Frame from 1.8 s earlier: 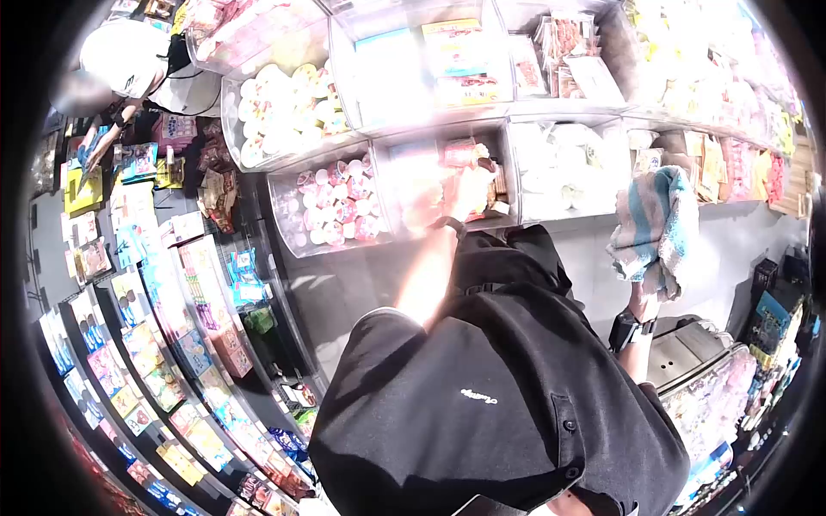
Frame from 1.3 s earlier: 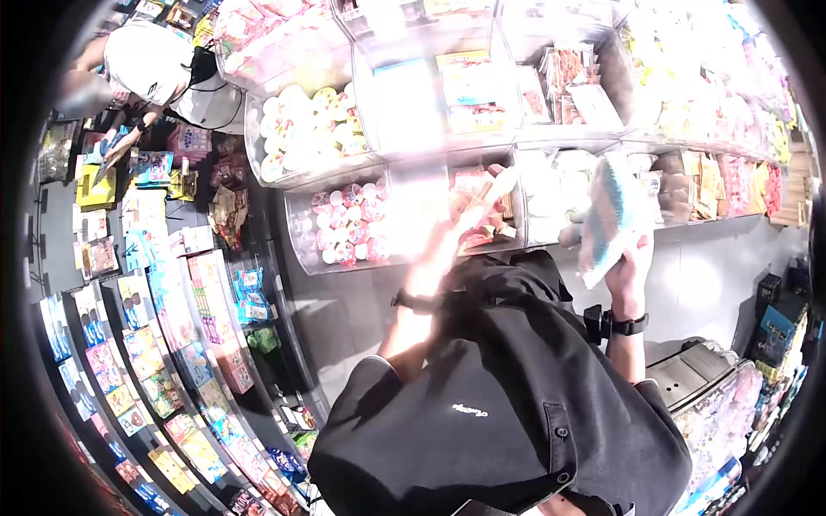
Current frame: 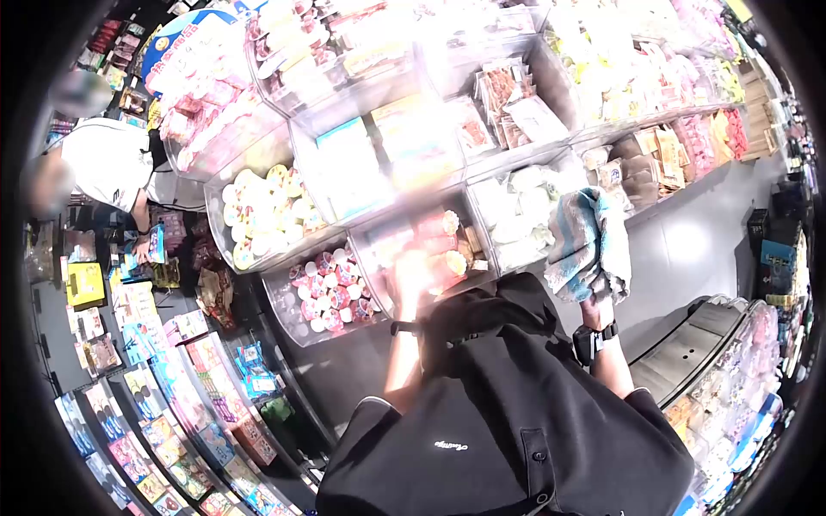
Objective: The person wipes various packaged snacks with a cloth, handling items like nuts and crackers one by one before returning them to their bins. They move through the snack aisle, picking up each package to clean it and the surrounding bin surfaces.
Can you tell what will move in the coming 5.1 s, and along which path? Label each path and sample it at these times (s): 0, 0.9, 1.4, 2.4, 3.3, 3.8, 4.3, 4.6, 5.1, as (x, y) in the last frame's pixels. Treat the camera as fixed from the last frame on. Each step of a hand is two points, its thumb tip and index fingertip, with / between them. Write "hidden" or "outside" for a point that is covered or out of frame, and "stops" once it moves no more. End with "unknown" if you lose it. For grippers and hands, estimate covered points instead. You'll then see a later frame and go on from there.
blue and white striped cloth: (590, 243) (657, 176) (694, 165) (691, 147) (628, 216) (609, 192) (590, 216) (600, 192) (614, 208)
clear biscuit packet with yellow label: hidden hidden hidden (634, 139) (609, 192) (589, 229) (578, 230) (572, 230) (583, 231)
left hand: (431, 262)/(412, 256) (555, 183)/(547, 178) (586, 100)/(577, 96) (636, 144)/(618, 131) (634, 238)/(617, 221) (606, 246)/(566, 214) (592, 248)/(572, 221) (589, 256)/(552, 220) (589, 245)/(571, 218)
right hand: (582, 276)/(580, 263) (659, 182)/(651, 174) (695, 139)/(687, 135) (689, 124)/(674, 119) (648, 245)/(637, 213) (630, 173)/(602, 167) (605, 240)/(609, 218) (612, 191)/(587, 174) (635, 209)/(604, 187)

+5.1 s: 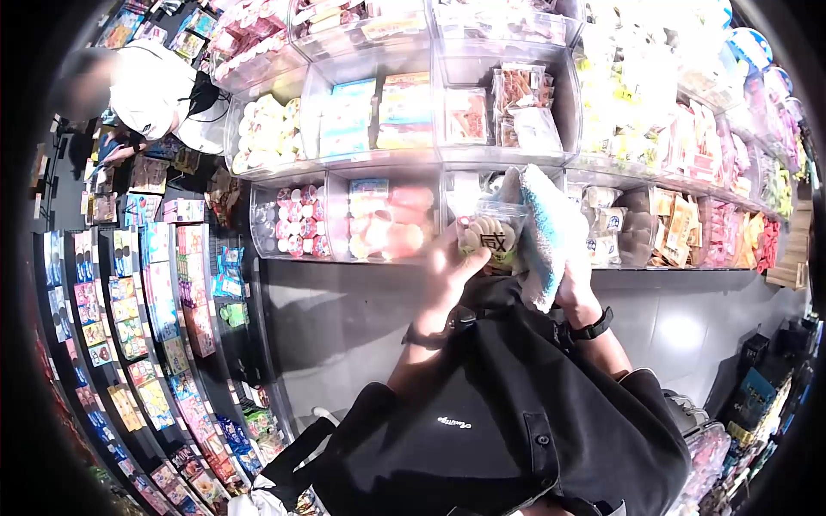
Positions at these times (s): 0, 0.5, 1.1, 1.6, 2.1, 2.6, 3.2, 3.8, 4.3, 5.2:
blue and white striped cloth: (545, 232) (530, 223) (580, 212) (670, 222) (689, 229) (692, 225) (695, 232) (705, 235) (693, 217) (639, 210)
clear biscuit packet with yellow label: (490, 237) (498, 239) (524, 200) (589, 122) (596, 88) hidden hidden hidden hidden hidden
cream pastry packet with blue logo: hidden hidden hidden hidden (604, 219) (604, 219) (604, 219) (608, 223) (633, 232) (601, 220)
left hand: (487, 253)/(485, 221) (493, 256)/(484, 226) (534, 227)/(518, 212) (596, 131)/(588, 122) (607, 78)/(595, 70) (614, 139)/(607, 136) (584, 211)/(579, 214) (584, 222)/(571, 206) (611, 233)/(596, 213) (571, 256)/(531, 213)
right hand: (565, 241)/(548, 208) (546, 246)/(538, 226) (592, 247)/(589, 221) (682, 238)/(678, 225) (705, 242)/(699, 228) (709, 236)/(703, 225) (711, 235)/(700, 226) (722, 240)/(708, 232) (716, 225)/(703, 214) (661, 234)/(659, 198)

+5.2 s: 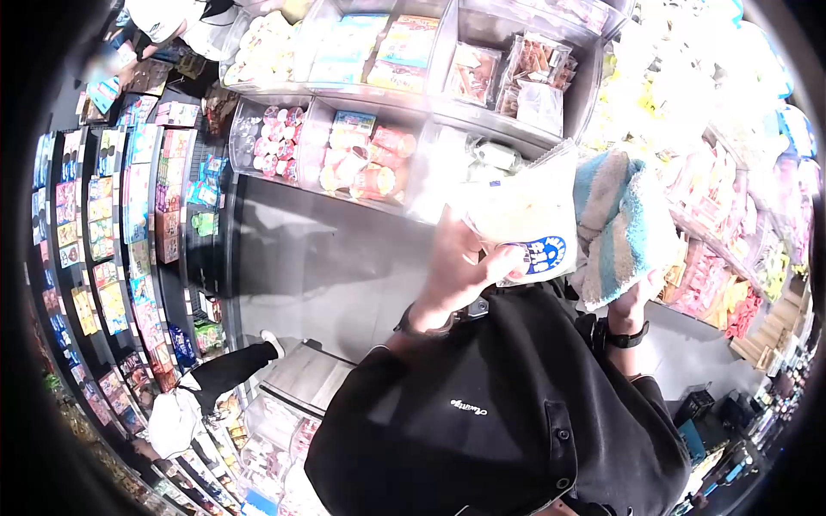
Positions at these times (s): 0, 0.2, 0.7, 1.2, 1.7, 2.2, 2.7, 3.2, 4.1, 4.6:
blue and white striped cloth: (622, 226) (619, 226) (601, 226) (522, 219) (569, 201) (585, 215) (531, 234) (542, 200) (552, 217) (531, 222)
cream pastry packet with blue logo: (523, 219) (514, 215) (521, 195) (531, 168) (517, 208) (515, 220) (504, 249) (488, 233) (489, 187) (481, 197)
left hand: (519, 249)/(489, 187) (514, 253)/(482, 184) (518, 227)/(494, 174) (529, 213)/(515, 173) (505, 222)/(491, 181) (484, 216)/(499, 202) (486, 233)/(497, 215) (482, 239)/(474, 195) (489, 228)/(465, 160) (479, 242)/(500, 181)
right hand: (638, 260)/(648, 222) (631, 263)/(643, 225) (599, 269)/(617, 224) (529, 252)/(536, 240) (576, 214)/(578, 186) (580, 253)/(593, 225) (558, 241)/(556, 212) (553, 205)/(543, 172) (562, 236)/(561, 198) (553, 253)/(552, 217)

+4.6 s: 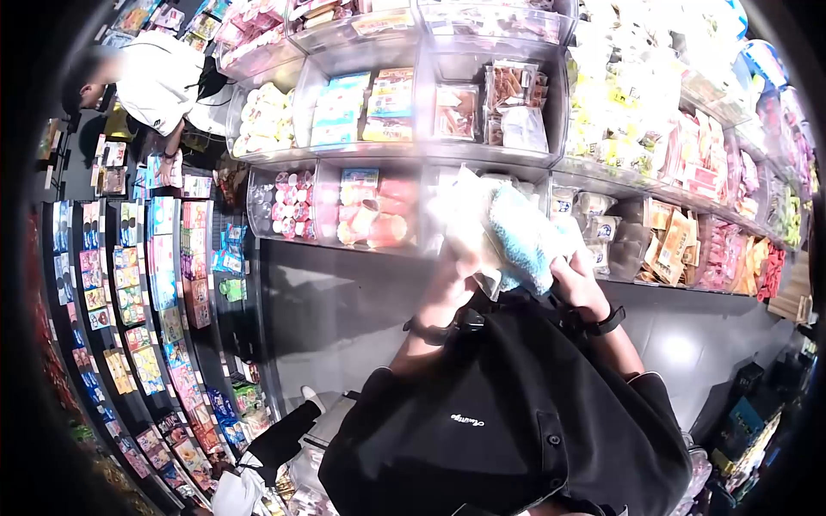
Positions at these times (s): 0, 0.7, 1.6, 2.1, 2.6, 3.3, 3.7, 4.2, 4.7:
blue and white striped cloth: (523, 236) (560, 252) (717, 258) (713, 255) (702, 239) (657, 240) (632, 255) (523, 272) (552, 259)
cream pastry packet with blue logo: (467, 222) (502, 200) (573, 216) (570, 222) stops
pale green pastry packet: hidden hidden hidden hidden (520, 243) (491, 218) (478, 232) (483, 271) (491, 266)
left hand: (473, 262)/(486, 206) (516, 221)/(506, 199) (589, 224)/(573, 208) (569, 221)/(555, 212) (515, 258)/(512, 249) (502, 222)/(501, 213) (487, 252)/(474, 227) (516, 307)/(479, 260) (504, 291)/(465, 264)
right hand: (548, 259)/(541, 227) (577, 264)/(568, 236) (730, 266)/(724, 264) (724, 266)/(718, 267) (719, 247)/(712, 248) (664, 277)/(664, 262) (656, 267)/(643, 253) (541, 300)/(547, 276) (559, 292)/(558, 269)

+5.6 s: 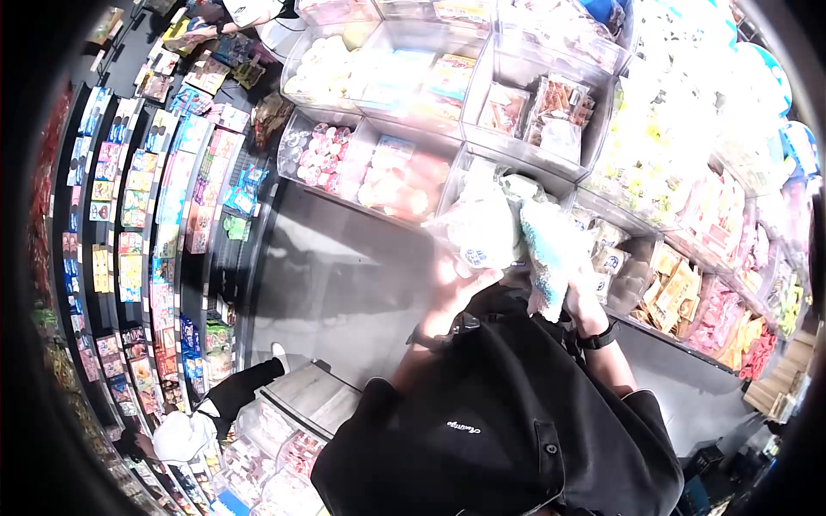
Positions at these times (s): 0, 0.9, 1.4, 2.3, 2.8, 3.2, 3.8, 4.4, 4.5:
blue and white striped cloth: (549, 252) (513, 228) (520, 235) (572, 237) (645, 276) (661, 291) (728, 337) stops
pale green pastry packet: (475, 232) (480, 237) (484, 231) (518, 221) (484, 183) (498, 184) hidden hidden hidden
left hand: (495, 274)/(475, 226) (514, 255)/(492, 217) (514, 258)/(502, 216) (535, 248)/(511, 202) (506, 205)/(481, 187) (508, 203)/(481, 183) (678, 302)/(676, 287) (687, 296)/(684, 286) (692, 297)/(688, 285)
right hand: (565, 261)/(552, 237) (528, 258)/(533, 228) (535, 260)/(539, 238) (599, 242)/(578, 235) (651, 295)/(647, 286) (652, 309)/(651, 307) (731, 354)/(728, 344) stops

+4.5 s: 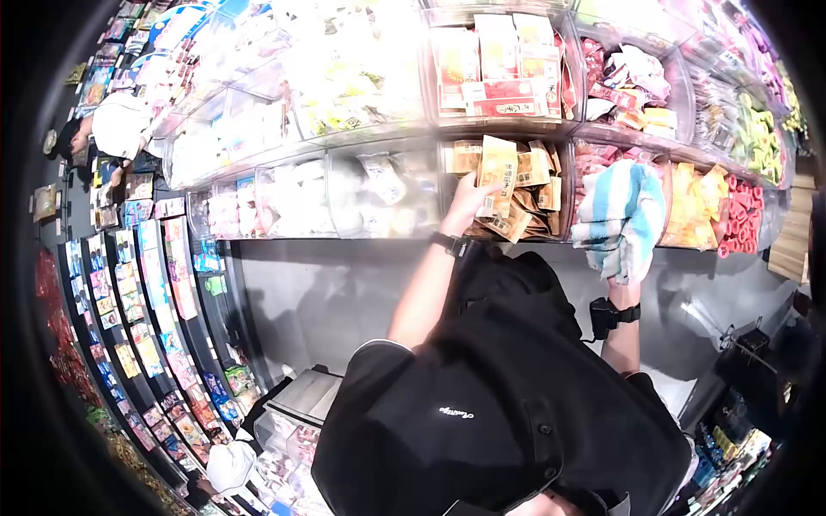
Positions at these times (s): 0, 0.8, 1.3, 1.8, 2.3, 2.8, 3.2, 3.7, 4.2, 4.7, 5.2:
blue and white striped cloth: (619, 217) (485, 197) (409, 196) (397, 205) (318, 175) (296, 196) (306, 206) (334, 202) (334, 203) (349, 164) (299, 192)
orange sunflower seed packet: (497, 177) (338, 206) (240, 219) (219, 215) (235, 209) (238, 204) (201, 213) (194, 225) (207, 222) (247, 211) (281, 238)
left hand: (503, 185)/(500, 172) (404, 233)/(390, 200) (339, 236)/(324, 201) (313, 229)/(298, 202) (296, 224)/(300, 190) (278, 207)/(291, 181) (256, 225)/(246, 199) (287, 222)/(236, 209) (277, 223)/(257, 187) (294, 209)/(294, 179) (286, 199)/(302, 178)
right hand: (641, 234)/(630, 217) (494, 216)/(486, 176) (417, 220)/(407, 176) (402, 218)/(392, 176) (328, 201)/(330, 169) (310, 218)/(304, 192) (316, 227)/(318, 201) (330, 189)/(328, 180) (326, 185)/(325, 180) (355, 188)/(361, 157) (333, 218)/(304, 198)

